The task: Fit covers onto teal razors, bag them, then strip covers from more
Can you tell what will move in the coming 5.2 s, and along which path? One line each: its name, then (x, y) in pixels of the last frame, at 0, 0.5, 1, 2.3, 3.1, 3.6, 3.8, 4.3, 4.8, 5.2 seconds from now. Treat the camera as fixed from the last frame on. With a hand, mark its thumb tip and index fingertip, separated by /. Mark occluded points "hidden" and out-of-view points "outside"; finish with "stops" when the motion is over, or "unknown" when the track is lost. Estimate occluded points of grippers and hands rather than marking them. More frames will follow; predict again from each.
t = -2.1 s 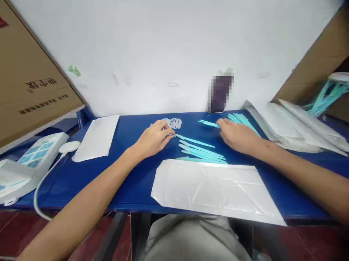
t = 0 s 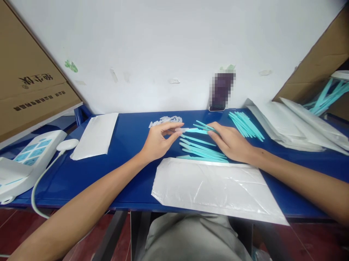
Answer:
teal razor: (206, 126) (205, 129) (208, 126) (206, 132) (203, 134) hidden hidden hidden hidden hidden
teal razor: hidden hidden (209, 125) (206, 130) (206, 134) (205, 136) (204, 134) stops
clear razor cover: (182, 130) (188, 138) hidden hidden hidden hidden hidden hidden hidden hidden
clear razor cover: hidden hidden hidden (169, 131) (188, 134) hidden hidden hidden hidden hidden
clear razor cover: hidden hidden hidden hidden hidden (163, 126) (160, 127) (170, 133) (185, 131) (185, 132)
left hand: (183, 133)/(185, 126) (189, 139)/(190, 137) (169, 135)/(171, 132) (169, 136)/(173, 130) (189, 135)/(191, 136) (160, 125)/(161, 123) (157, 128)/(157, 124) (166, 132)/(166, 135) (182, 131)/(184, 132) (181, 130)/(183, 131)
right hand: (210, 133)/(206, 132) (207, 135)/(202, 133) (212, 129)/(210, 137) (208, 134)/(202, 135) (205, 136)/(196, 135) (208, 137)/(197, 134) (208, 135)/(200, 132) (207, 135)/(202, 135) (208, 134)/(201, 131) (209, 134)/(202, 131)

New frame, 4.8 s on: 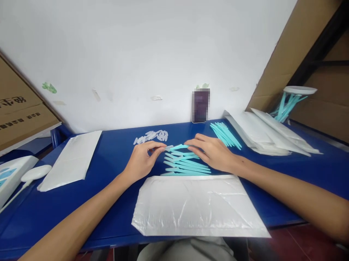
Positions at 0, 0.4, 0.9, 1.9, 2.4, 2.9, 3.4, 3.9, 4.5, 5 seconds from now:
white padded mailer: (195, 205) (195, 205) (195, 205) (195, 205) (195, 205) (195, 205) (202, 204) (204, 188) (178, 163) (177, 158)
bunch of capped teal razors: (185, 165) (185, 165) (185, 165) (181, 163) (180, 159) (182, 156) (218, 125) (213, 128) (206, 127) (216, 121)
left hand: (166, 147)/(168, 148) (164, 147)/(167, 147) (164, 147)/(167, 148) (174, 176)/(176, 150) (174, 167)/(178, 153) (176, 162)/(181, 146) (173, 176)/(175, 165) (174, 197)/(183, 172) (156, 165)/(163, 157) (159, 161)/(161, 145)
right hand: (190, 148)/(185, 145) (191, 149)/(186, 145) (192, 147)/(187, 145) (185, 176)/(178, 148) (187, 163)/(179, 150) (190, 160)/(180, 153) (201, 124)/(209, 127) (198, 128)/(208, 134) (195, 132)/(201, 134) (206, 120)/(209, 130)

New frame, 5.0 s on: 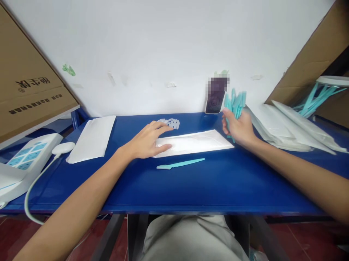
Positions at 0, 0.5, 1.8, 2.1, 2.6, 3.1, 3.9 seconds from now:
white padded mailer: (191, 144) (175, 142) (175, 142) (175, 142) (175, 142) (175, 142) (161, 103)
bunch of capped teal razors: (234, 109) (218, 147) (225, 130) (226, 126) (226, 130) (229, 144) (198, 160)
teal razor: (181, 164) (194, 164) hidden hidden hidden hidden hidden
left hand: (171, 145)/(173, 131) (187, 166)/(183, 164) (251, 126)/(256, 110) (262, 122)/(259, 123) (254, 122)/(263, 126) (239, 125)/(256, 105) (163, 101)/(170, 104)
right hand: (222, 108)/(224, 119) (206, 146)/(213, 148) (191, 159)/(202, 167) (190, 157)/(202, 161) (193, 158)/(204, 159) (202, 149)/(215, 155) (198, 158)/(204, 159)

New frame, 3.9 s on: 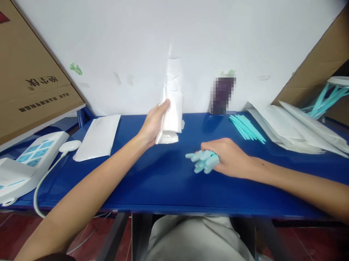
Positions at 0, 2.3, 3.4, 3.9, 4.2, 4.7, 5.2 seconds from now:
white padded mailer: (171, 102) (156, 139) (165, 131) (226, 126) (256, 123) (296, 119) (296, 119)
bunch of teal razors: (247, 128) (247, 128) (247, 128) (247, 128) (247, 128) (247, 128) (260, 127)
left hand: (171, 100)/(177, 103) (177, 124)/(196, 125) (172, 124)/(197, 140) (216, 183)/(216, 180) (208, 166)/(205, 172) (203, 158)/(198, 160) (183, 139)/(180, 142)

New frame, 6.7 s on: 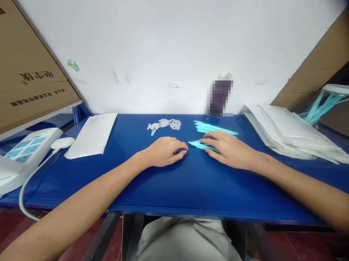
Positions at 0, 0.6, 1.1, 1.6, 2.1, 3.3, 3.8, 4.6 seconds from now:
bunch of teal razors: (208, 144) (209, 143) (205, 149) (208, 150) (205, 150) (200, 151) (202, 153) (203, 156)
left hand: (186, 152)/(186, 153) (186, 149)/(187, 149) (185, 144)/(188, 136) (201, 161)/(204, 150) (188, 155)/(193, 148) (191, 160)/(197, 148) (190, 162)/(194, 159) (193, 163)/(197, 151)
right hand: (206, 149)/(199, 142) (204, 151)/(197, 141) (206, 152)/(195, 140) (210, 140)/(203, 137) (208, 147)/(206, 141) (204, 156)/(196, 154) (208, 152)/(203, 154) (204, 146)/(197, 146)

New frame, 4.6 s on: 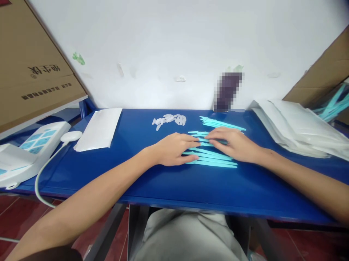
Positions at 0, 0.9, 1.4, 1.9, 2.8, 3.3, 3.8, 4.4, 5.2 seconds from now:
bunch of teal razors: (210, 151) (210, 150) (209, 150) (207, 150) (205, 153) (205, 155) (205, 156) stops
left hand: (199, 158)/(203, 146) (197, 151)/(198, 134) (197, 150)/(199, 135) (175, 131)/(176, 121) (167, 123)/(158, 126) (167, 124)/(162, 128) (162, 121)/(160, 115) (160, 125)/(159, 124) (158, 126)/(162, 123)
right hand: (210, 141)/(203, 141) (215, 139)/(208, 130) (211, 146)/(201, 137) (211, 144)/(204, 137) (207, 162)/(193, 143) (209, 170)/(193, 155) (208, 161)/(195, 146) (208, 153)/(198, 142) (211, 143)/(202, 140)

